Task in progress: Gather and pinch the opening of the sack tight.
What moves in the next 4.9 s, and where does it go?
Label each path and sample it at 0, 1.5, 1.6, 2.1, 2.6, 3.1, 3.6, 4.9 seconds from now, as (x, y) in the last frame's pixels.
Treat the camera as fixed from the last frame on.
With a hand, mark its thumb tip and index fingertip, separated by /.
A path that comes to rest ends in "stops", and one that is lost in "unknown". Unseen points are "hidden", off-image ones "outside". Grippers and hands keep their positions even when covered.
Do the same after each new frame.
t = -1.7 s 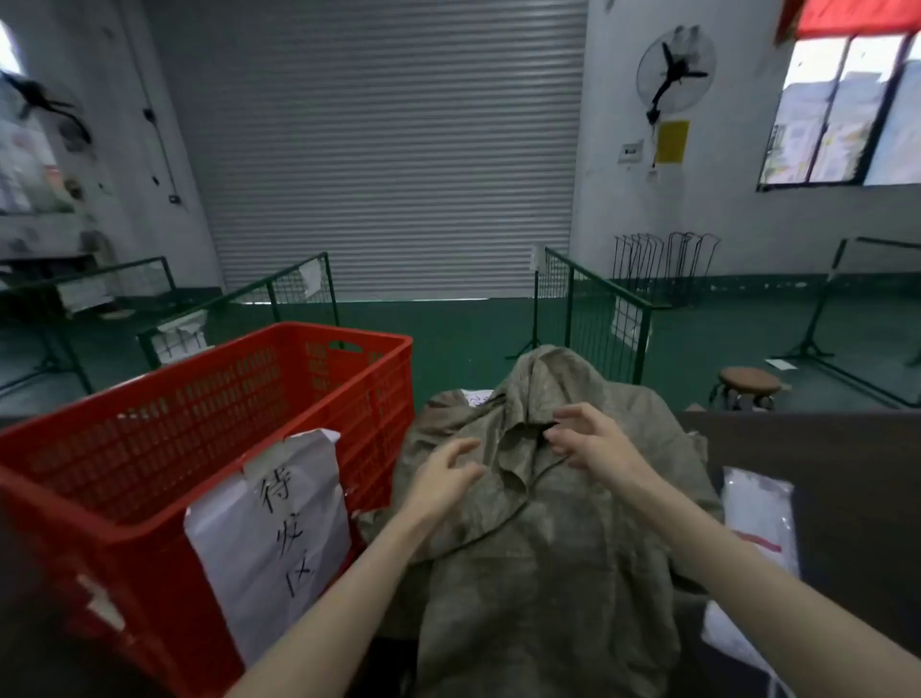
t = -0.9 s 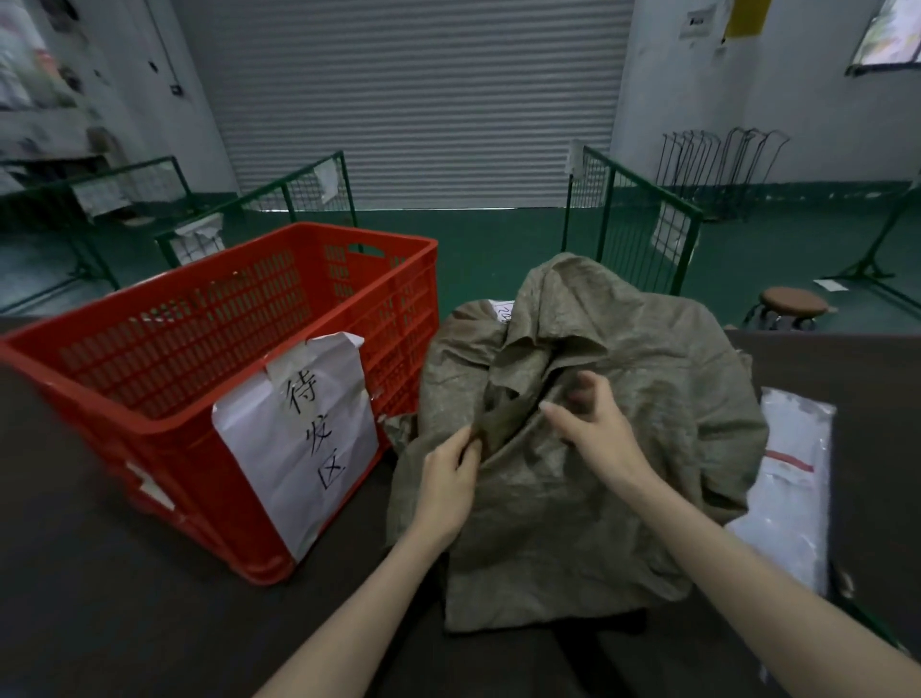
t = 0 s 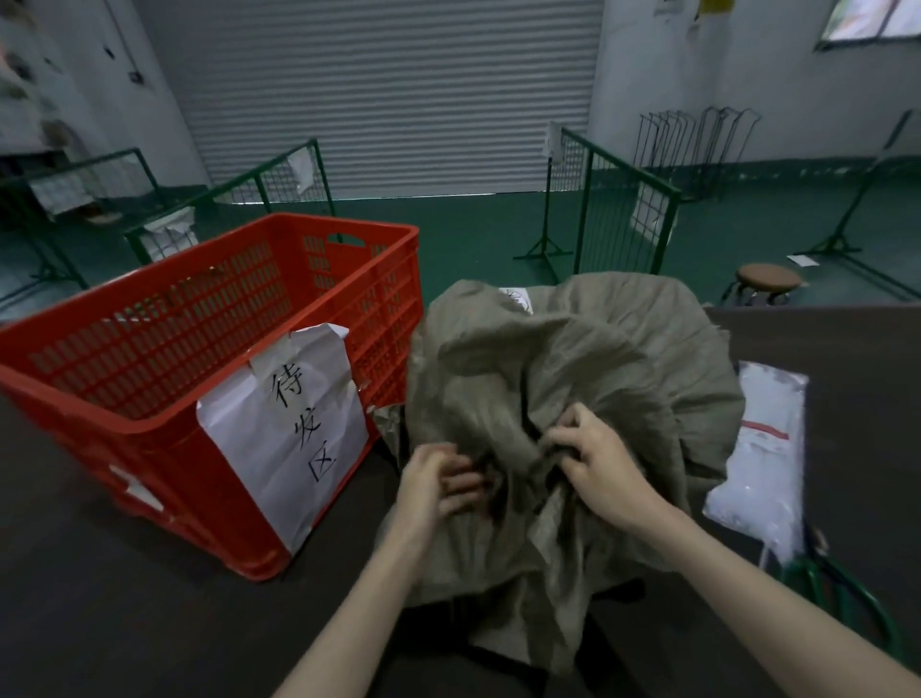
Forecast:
gray-green woven sack: (554, 439) (571, 470) (565, 466) (564, 467) (564, 463) (570, 461) (569, 461) (557, 460)
left hand: (452, 456)/(464, 453) (551, 436)/(587, 474) (563, 440)/(592, 473) (571, 495)/(573, 498) (576, 481)/(602, 498) (585, 452)/(610, 468) (564, 462)/(565, 460) (570, 462)/(586, 467)
right hand: (561, 462)/(537, 465) (544, 507)/(533, 490) (538, 516)/(527, 501) (619, 485)/(634, 460) (587, 490)/(589, 461) (593, 517)/(564, 481) (648, 495)/(658, 471) (589, 501)/(599, 453)

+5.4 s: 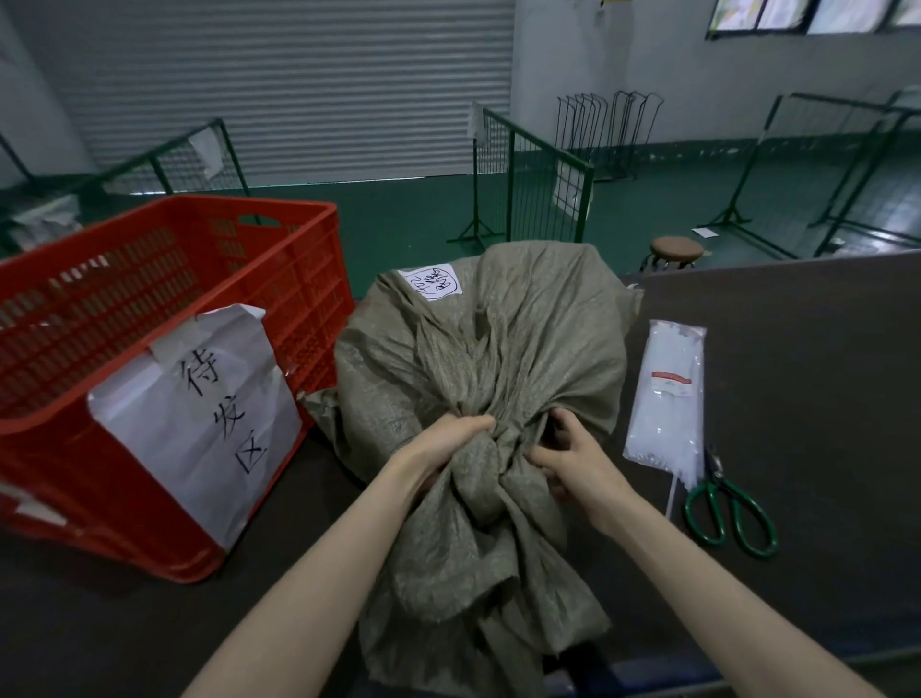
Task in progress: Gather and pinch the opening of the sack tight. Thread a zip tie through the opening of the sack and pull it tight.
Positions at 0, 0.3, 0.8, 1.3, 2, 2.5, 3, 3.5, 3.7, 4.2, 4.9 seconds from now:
white zip tie: (671, 496) (671, 496) (671, 496) (671, 496) (672, 512) (671, 519) (608, 457) (568, 441) (590, 497) (521, 471) (519, 474)
left hand: (496, 421)/(500, 418) (519, 428)/(526, 431) (495, 429)/(507, 400) (498, 440)/(508, 419) (526, 469)/(502, 456) (522, 470)/(504, 453) (512, 478)/(506, 459) (500, 461)/(499, 446) (496, 466)/(497, 457) (500, 471)/(501, 466) (496, 455)/(474, 461)
right hand: (522, 454)/(531, 411) (501, 452)/(512, 402) (509, 488)/(493, 484) (513, 502)/(526, 517) (655, 493)/(656, 487) (661, 511)/(664, 495) (595, 465)/(590, 459) (555, 446)/(550, 449) (558, 490)/(560, 498) (511, 480)/(516, 477) (543, 478)/(535, 485)

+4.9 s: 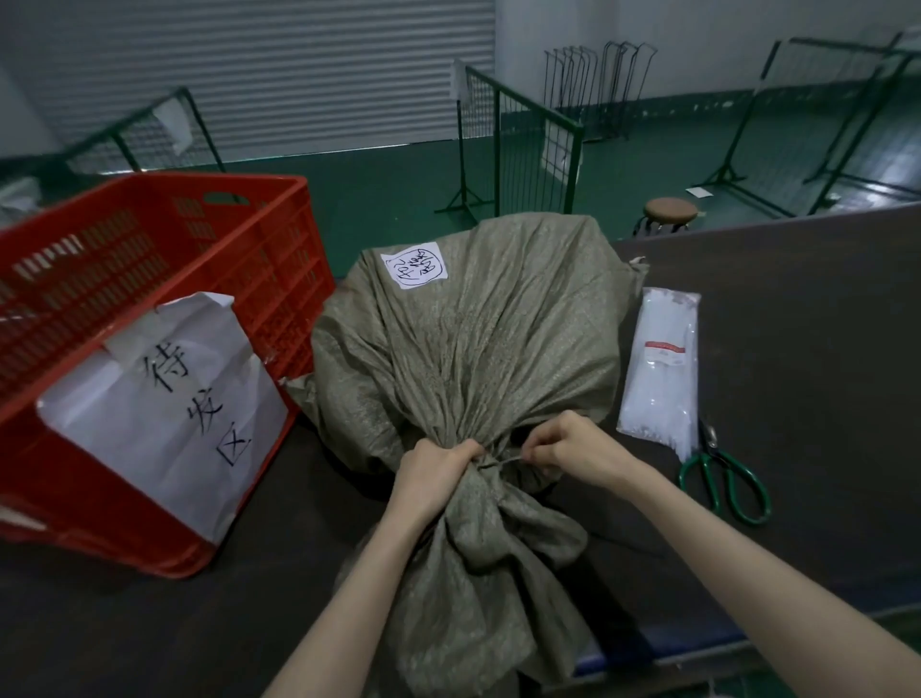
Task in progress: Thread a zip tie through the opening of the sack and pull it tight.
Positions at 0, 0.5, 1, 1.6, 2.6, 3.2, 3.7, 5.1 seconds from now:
gray-green woven sack: (468, 406) (476, 403) (474, 408) (476, 402) (471, 385) (476, 376) stops
white zip tie: (507, 461) (504, 455) (447, 443) (540, 382) (507, 268) (457, 286) (460, 262) (466, 267)
left hand: (484, 440)/(463, 444) (484, 443)/(492, 448) (392, 407)/(386, 402) (368, 401)/(386, 379) (415, 276)/(413, 276) (436, 296)/(432, 299) (449, 290)/(447, 294) (461, 285)/(461, 280)
right hand: (533, 460)/(525, 468) (512, 459)/(503, 463) (553, 446)/(535, 443) (551, 395)/(530, 380) (502, 287)/(504, 295) (474, 287)/(472, 292) (485, 278)/(478, 289) (474, 287)/(498, 298)

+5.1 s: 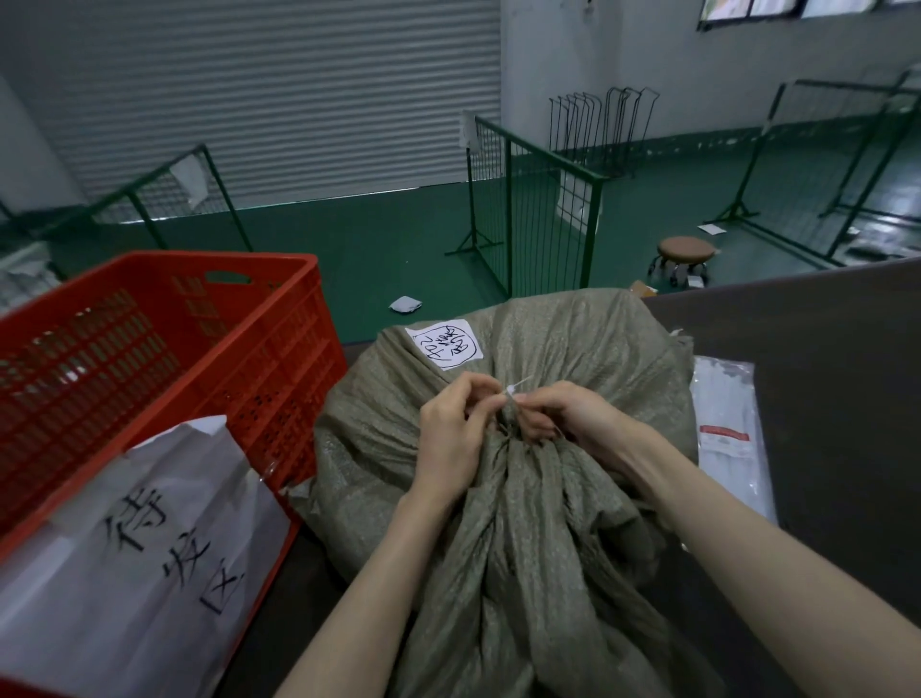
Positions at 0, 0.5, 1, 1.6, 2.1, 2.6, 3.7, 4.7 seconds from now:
white zip tie: (512, 394) (508, 398) (508, 399) (510, 404) (512, 433) (510, 455) (477, 449) (502, 476)
left hand: (499, 396)/(498, 391) (495, 391)/(501, 389) (505, 393)/(508, 396) (509, 402)/(504, 404) (510, 446)/(499, 448) (517, 471)/(499, 478) (458, 438)/(477, 444) (483, 490)/(508, 485)
right hand: (513, 396)/(546, 417) (504, 391)/(517, 405) (505, 358)/(519, 392) (544, 301)/(545, 331) (610, 257)/(609, 279) (622, 231)/(624, 257) (633, 399)/(638, 412) (816, 650)/(851, 623)

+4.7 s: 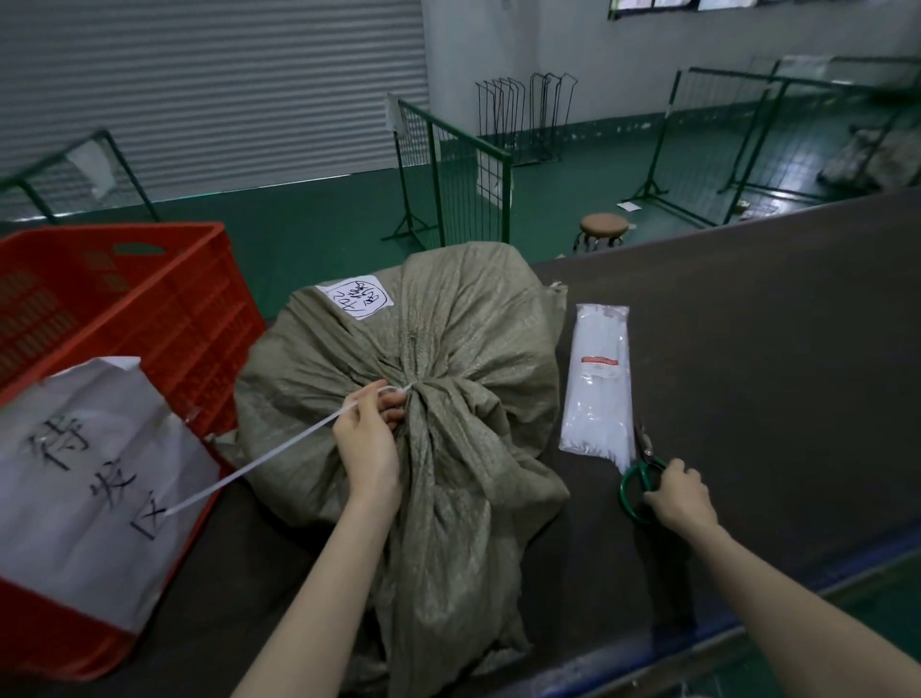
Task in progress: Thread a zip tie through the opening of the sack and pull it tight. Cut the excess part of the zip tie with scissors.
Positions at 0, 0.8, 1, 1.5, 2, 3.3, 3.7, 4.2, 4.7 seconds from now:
white zip tie: (396, 391) (382, 382) (374, 378) (353, 370) (352, 365) (373, 367) stops
green-handled scissors: (645, 479) (570, 369) (483, 360) (399, 445) (375, 417) (524, 362) (614, 416) (627, 457) (645, 464)
white zip tie offcut: hidden hidden hidden hidden hidden (403, 348) (514, 395) (538, 419) (524, 400)
left hand: (372, 394)/(389, 386) (348, 374)/(359, 362) (329, 366)/(341, 358) (292, 364)/(306, 357) (289, 367)/(304, 358) (405, 356)/(430, 389) (529, 414)/(539, 434) (553, 443)/(556, 452) (546, 434)/(550, 440)
right hand: (645, 500)/(672, 479) (552, 401)/(553, 368) (474, 408)/(449, 346) (389, 377)/(361, 462) (376, 356)/(350, 436) (510, 376)/(512, 344) (615, 435)/(619, 418) (647, 470)/(636, 451) (574, 450)/(562, 445)

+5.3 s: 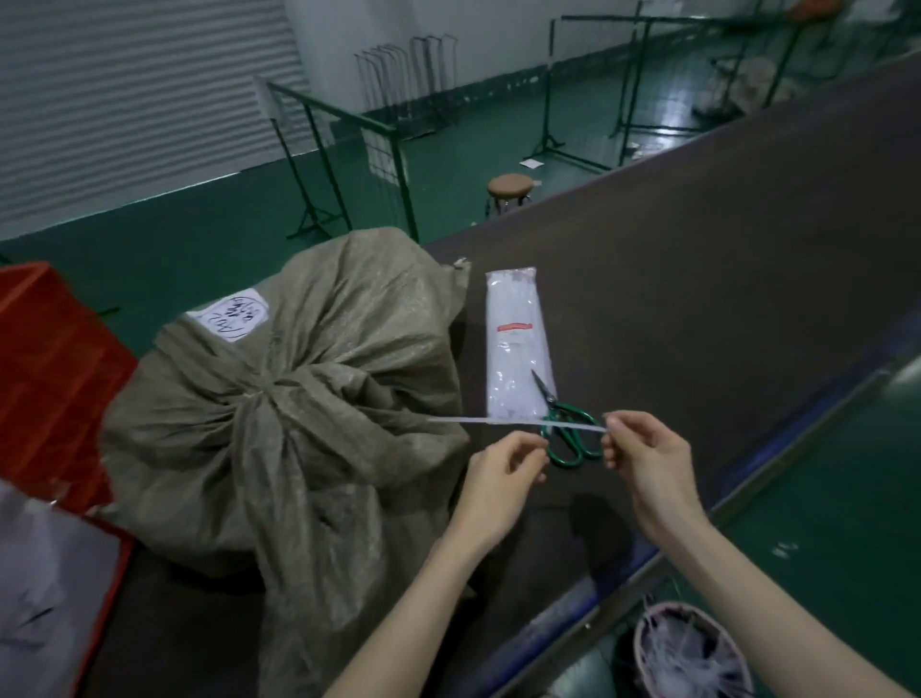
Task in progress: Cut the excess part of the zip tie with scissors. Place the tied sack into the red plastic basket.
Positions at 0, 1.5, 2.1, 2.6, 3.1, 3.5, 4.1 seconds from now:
gray-green woven sack: (302, 432) (302, 432) (302, 432) (302, 432) (338, 420) (344, 418) (345, 413)
white zip tie: (252, 396) (252, 396) (252, 396) (252, 396) (256, 392) (277, 393) (275, 395)
left hand: (540, 453)/(550, 449) (642, 499)/(652, 497) (551, 437)/(570, 428) (287, 444)/(294, 423) (158, 466)/(101, 458) (203, 468)/(102, 486) (194, 467)/(184, 456)
right hand: (606, 421)/(603, 420) (817, 595)/(822, 590) (701, 462)/(705, 450) (442, 389)/(442, 371) (339, 350)/(371, 307) (364, 358)/(419, 307) (357, 365)/(418, 315)

